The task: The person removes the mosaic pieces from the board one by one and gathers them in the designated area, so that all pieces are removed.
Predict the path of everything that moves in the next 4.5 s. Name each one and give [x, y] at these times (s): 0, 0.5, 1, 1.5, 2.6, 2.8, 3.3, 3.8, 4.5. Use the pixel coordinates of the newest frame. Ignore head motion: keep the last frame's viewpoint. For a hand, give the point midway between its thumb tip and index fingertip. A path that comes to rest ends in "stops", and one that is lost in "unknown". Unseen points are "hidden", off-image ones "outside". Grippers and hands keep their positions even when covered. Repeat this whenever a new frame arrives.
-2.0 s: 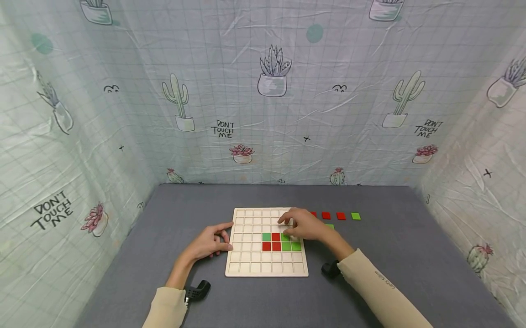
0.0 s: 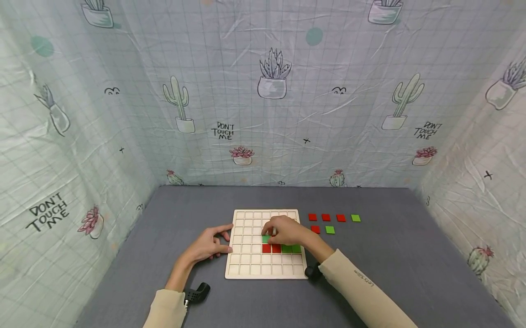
mint green square mosaic tile: [265, 240] [266, 240] [266, 240] [266, 240] [266, 241] [266, 240] [265, 240] [271, 234] [285, 231]
right hand: [263, 241] [263, 241] [263, 241] [264, 241] [264, 238] [264, 238] [262, 237] [268, 232] [283, 229]

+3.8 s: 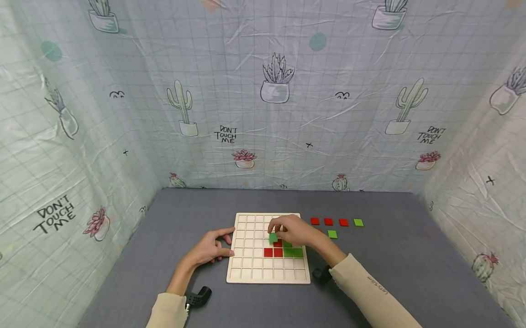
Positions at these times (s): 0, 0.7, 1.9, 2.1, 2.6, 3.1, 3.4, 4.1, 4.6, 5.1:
mint green square mosaic tile: [273, 238] [287, 235] [319, 231] [327, 228] [342, 229] [348, 233] stops
right hand: [270, 235] [285, 232] [319, 228] [325, 227] [340, 227] [346, 231] stops

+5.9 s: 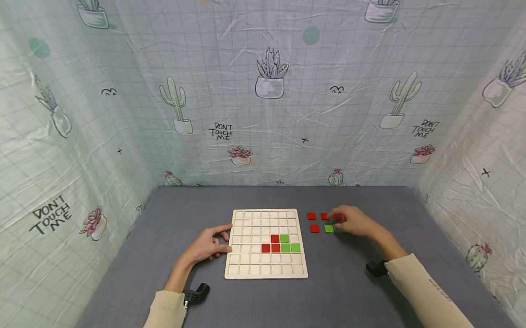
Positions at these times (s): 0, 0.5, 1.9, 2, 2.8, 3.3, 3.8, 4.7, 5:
red square mosaic tile: [265, 248] [265, 248] [265, 248] [265, 248] [265, 248] [266, 248] [265, 247] [267, 243] [277, 238]
right hand: [329, 224] [306, 224] [264, 244] [263, 245] [263, 250] [263, 250] [263, 248] [265, 242] [275, 236]

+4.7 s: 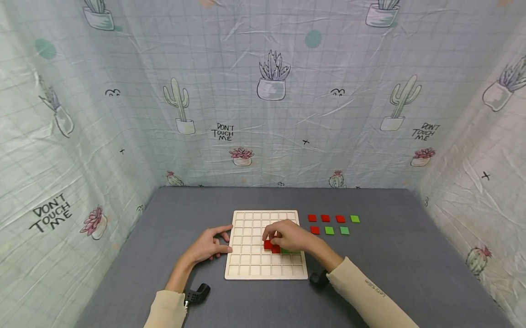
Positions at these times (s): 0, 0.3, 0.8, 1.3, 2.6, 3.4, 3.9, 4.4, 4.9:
red square mosaic tile: [268, 244] [278, 239] [300, 230] [319, 226] [358, 229] stops
right hand: [266, 243] [275, 237] [298, 229] [318, 224] [357, 226] [358, 230] stops

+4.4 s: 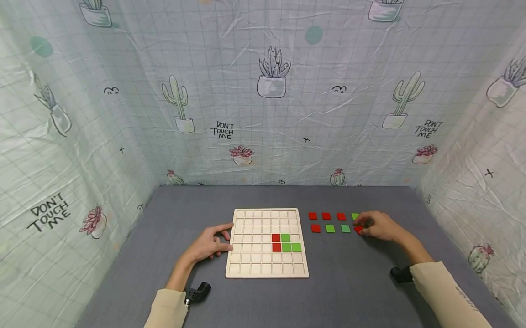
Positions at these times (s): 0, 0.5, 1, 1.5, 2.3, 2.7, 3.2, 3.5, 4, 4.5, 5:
right hand: [356, 231] [356, 231] [356, 230] [341, 224] [302, 224] [287, 228] [277, 235] [275, 238] stops

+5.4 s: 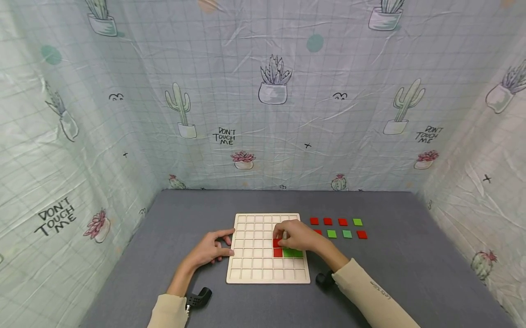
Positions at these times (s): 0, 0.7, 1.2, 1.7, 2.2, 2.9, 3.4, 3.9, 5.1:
red square mosaic tile: [277, 243] [276, 243] [282, 240] [303, 236] [319, 239] [321, 246] stops
right hand: [275, 243] [274, 242] [280, 238] [302, 234] [318, 238] [320, 244] [319, 249] stops

